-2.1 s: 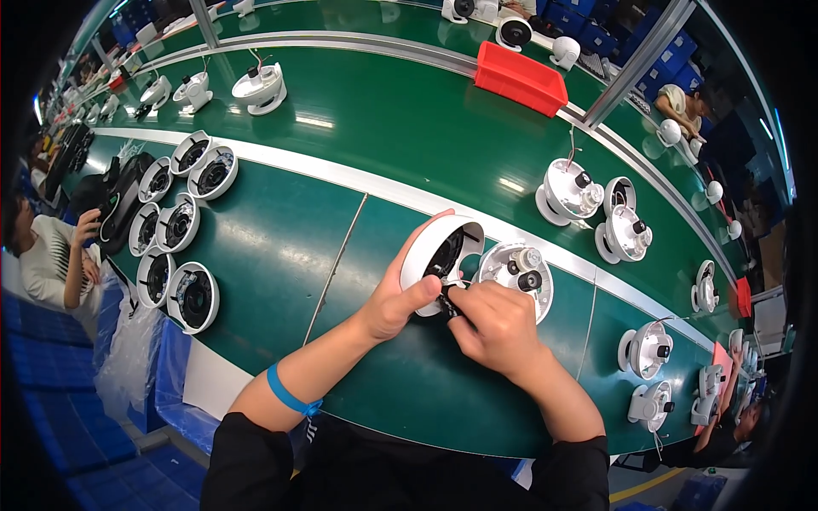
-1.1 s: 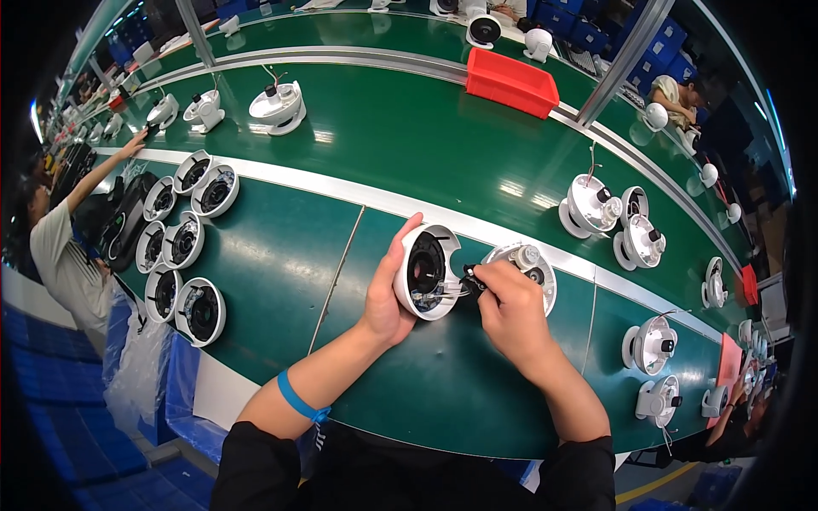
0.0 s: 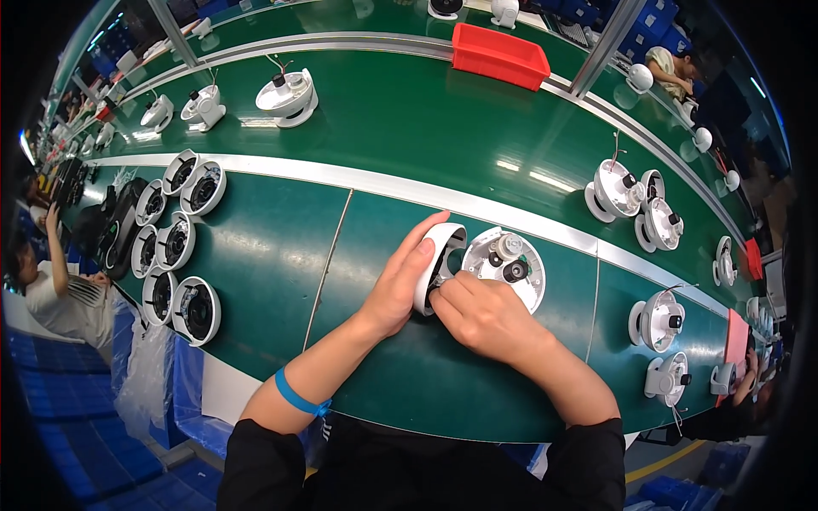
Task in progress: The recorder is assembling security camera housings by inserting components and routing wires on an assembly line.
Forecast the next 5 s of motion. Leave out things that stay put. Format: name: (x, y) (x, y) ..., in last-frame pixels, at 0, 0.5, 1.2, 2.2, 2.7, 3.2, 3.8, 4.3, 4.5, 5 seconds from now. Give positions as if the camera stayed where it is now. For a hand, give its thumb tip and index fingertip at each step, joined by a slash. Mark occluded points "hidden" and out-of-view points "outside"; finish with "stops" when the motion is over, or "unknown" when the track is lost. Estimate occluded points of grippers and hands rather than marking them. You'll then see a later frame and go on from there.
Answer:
white camera cover with black insert: (438, 266) (414, 240) (565, 146) stops
white camera base with lens and wires: (505, 268) (489, 277) (584, 186) stops
white camera cover with black insert: (196, 310) (196, 310) (196, 310) (254, 283) (363, 296) (383, 255) (354, 238) (328, 222) (328, 226) (321, 238)
white camera base with lens and wires: (615, 190) (615, 190) (615, 190) (563, 302) (581, 290) (547, 264) (472, 238) stops
small black hand tool: hidden (488, 282) (620, 152) (584, 355) (532, 334) (490, 308) (339, 249) (321, 241) (304, 243) (283, 239)
left hand: (428, 238)/(446, 216) (385, 217)/(413, 203) (171, 355)/(171, 339) (192, 322)/(188, 315) (326, 284)/(333, 285) (275, 246)/(361, 235) (241, 190)/(308, 191) (218, 183)/(278, 176) (220, 199)/(278, 176) (226, 247)/(277, 175)
right hand: (453, 310)/(448, 303) (499, 286)/(494, 259) (619, 168)/(623, 149) (581, 367)/(583, 341) (536, 352)/(547, 334) (497, 329)/(488, 296) (360, 269)/(338, 244) (338, 251)/(316, 229) (318, 254)/(297, 231) (297, 263)/(286, 244)

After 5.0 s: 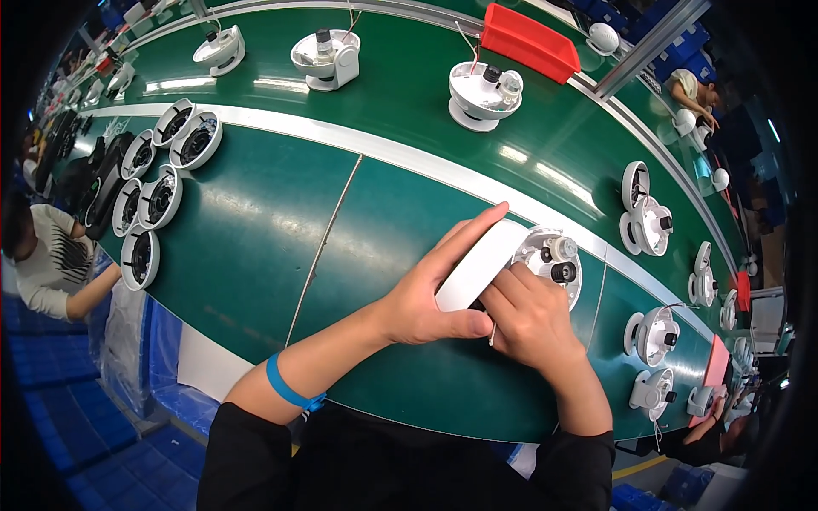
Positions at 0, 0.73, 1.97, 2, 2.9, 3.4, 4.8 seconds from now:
white camera cover with black insert: (481, 268) (429, 228) (354, 187) (353, 186) (318, 179) (290, 177) (258, 133)
white camera base with lens and wires: (548, 264) (548, 264) (548, 264) (548, 264) (548, 264) (548, 264) (382, 221)
small black hand tool: (502, 294) (449, 275) hidden hidden (323, 205) hidden (259, 158)
left hand: (493, 332)/(500, 208) (413, 246)/(451, 176) (337, 238)/(373, 147) (331, 232)/(372, 146) (298, 152)/(338, 138) (282, 188)/(319, 138) (222, 132)/(240, 124)
right hand: (489, 312)/(487, 292) (462, 283)/(449, 256) (376, 251)/(370, 238) (376, 250)/(370, 235) (338, 217)/(323, 197) (299, 234)/(296, 210) (259, 167)/(259, 146)

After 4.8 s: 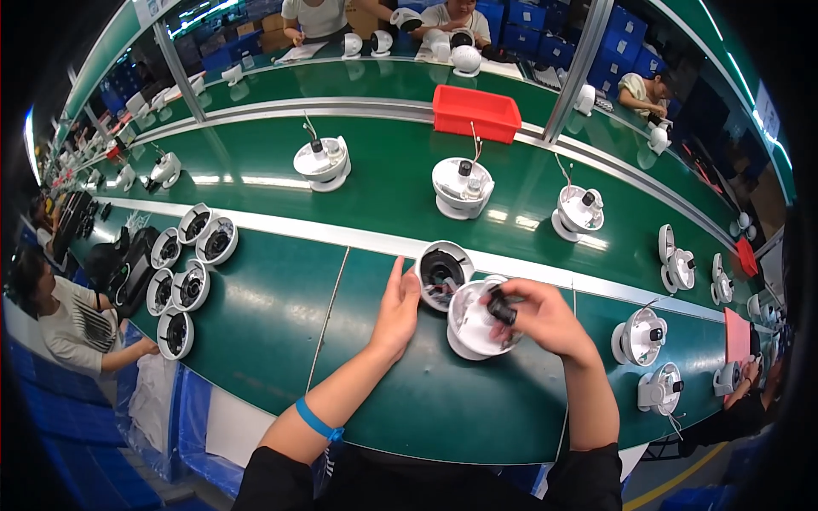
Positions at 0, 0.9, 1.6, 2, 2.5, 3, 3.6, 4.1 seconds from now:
white camera cover with black insert: (444, 273) (531, 177) stops
white camera base with lens and wires: (483, 319) (540, 208) stops
white camera cover with black insert: (216, 240) (216, 240) (207, 212) (262, 252) (256, 241) (257, 231) (248, 226) hidden
white camera base with lens and wires: (579, 212) (573, 209) (580, 306) stops
white camera base with lens and wires: (461, 187) (461, 187) (461, 187) (449, 190) (398, 278) (343, 270) stops
small black hand tool: (501, 307) (589, 199) (464, 201) (424, 176) (317, 265) (287, 244) (268, 245) (262, 244)
left hand: (411, 274)/(405, 260) (162, 284)/(178, 279) (201, 233)/(207, 237) (240, 228)/(255, 224) (228, 228)/(260, 223) (239, 220)/(267, 215) (230, 228)/(265, 206) unknown
right hand: (507, 314)/(494, 296) (584, 202)/(589, 188) (460, 209)/(474, 179) (417, 184)/(422, 168) (318, 272)/(312, 252) (292, 251)/(286, 239) (276, 255)/(268, 241) (270, 251)/(262, 238)

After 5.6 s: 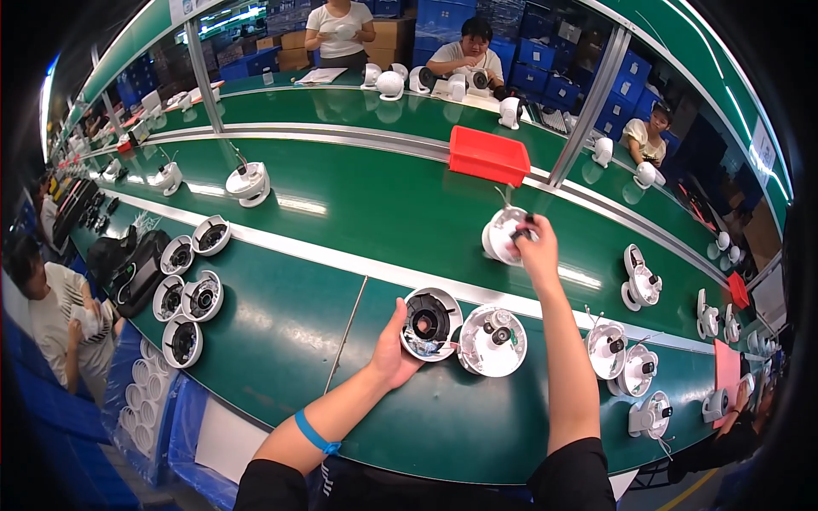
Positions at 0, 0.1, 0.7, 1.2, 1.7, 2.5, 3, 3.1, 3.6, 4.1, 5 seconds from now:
white camera cover with black insert: (429, 323) (429, 328) (428, 340) (400, 336) (356, 320) (324, 310) (322, 304) (319, 303) (314, 316) (294, 313) (326, 204)
white camera base with lens and wires: (492, 340) (492, 340) (492, 340) (492, 340) (492, 340) (492, 340) (492, 340) (492, 340) (492, 340) (492, 340) (404, 255)
white camera base with lens and wires: (509, 236) (523, 260) (543, 312) stops
small black hand tool: (524, 234) (546, 253) (464, 382) (419, 371) (379, 354) (354, 351) (379, 333) (380, 333) (329, 357) (341, 308) (367, 224)
left hand: (396, 297)/(436, 297) (392, 300)/(438, 300) (384, 307)/(440, 304) (368, 313)/(409, 290) (331, 306)/(380, 280) (312, 316)/(360, 274) (313, 286)/(346, 267) (308, 281)/(345, 267) (324, 315)/(346, 283) (301, 312)/(327, 282) (315, 372)/(323, 335)
right hand: (520, 236)/(522, 219) (539, 263)/(542, 242) (476, 392)/(464, 373) (422, 377)/(416, 361) (391, 366)/(385, 348) (365, 366)/(359, 347) (382, 342)/(376, 320) (383, 344)/(374, 324) (339, 365)/(334, 348) (319, 363)/(314, 352) (367, 225)/(366, 216)

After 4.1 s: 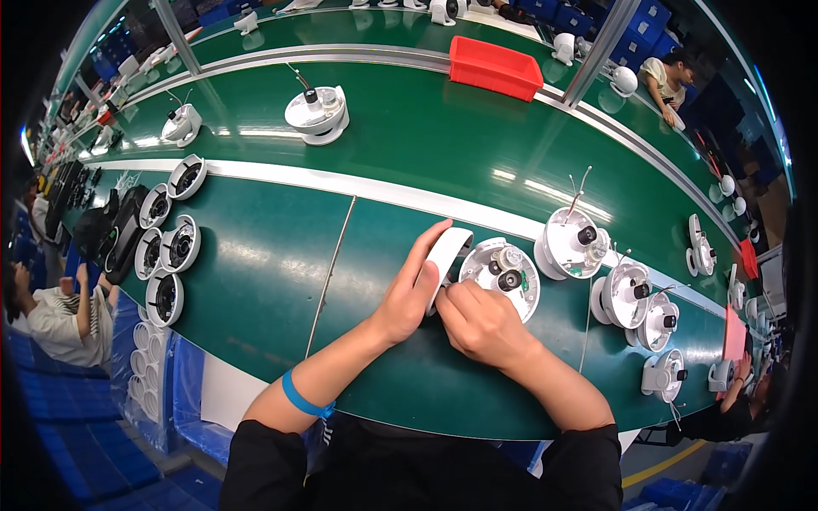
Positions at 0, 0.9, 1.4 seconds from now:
white camera cover with black insert: (446, 266) (454, 137) (562, 127)
white camera base with lens and wires: (500, 277) (482, 188) (528, 154)
small black hand tool: (472, 251) (488, 160) (384, 78)
left hand: (441, 261)/(448, 222) (444, 322)/(441, 280) (117, 366)/(95, 368)
right hand: (451, 313)/(447, 302) (491, 161)/(484, 151) (388, 92)/(389, 68)

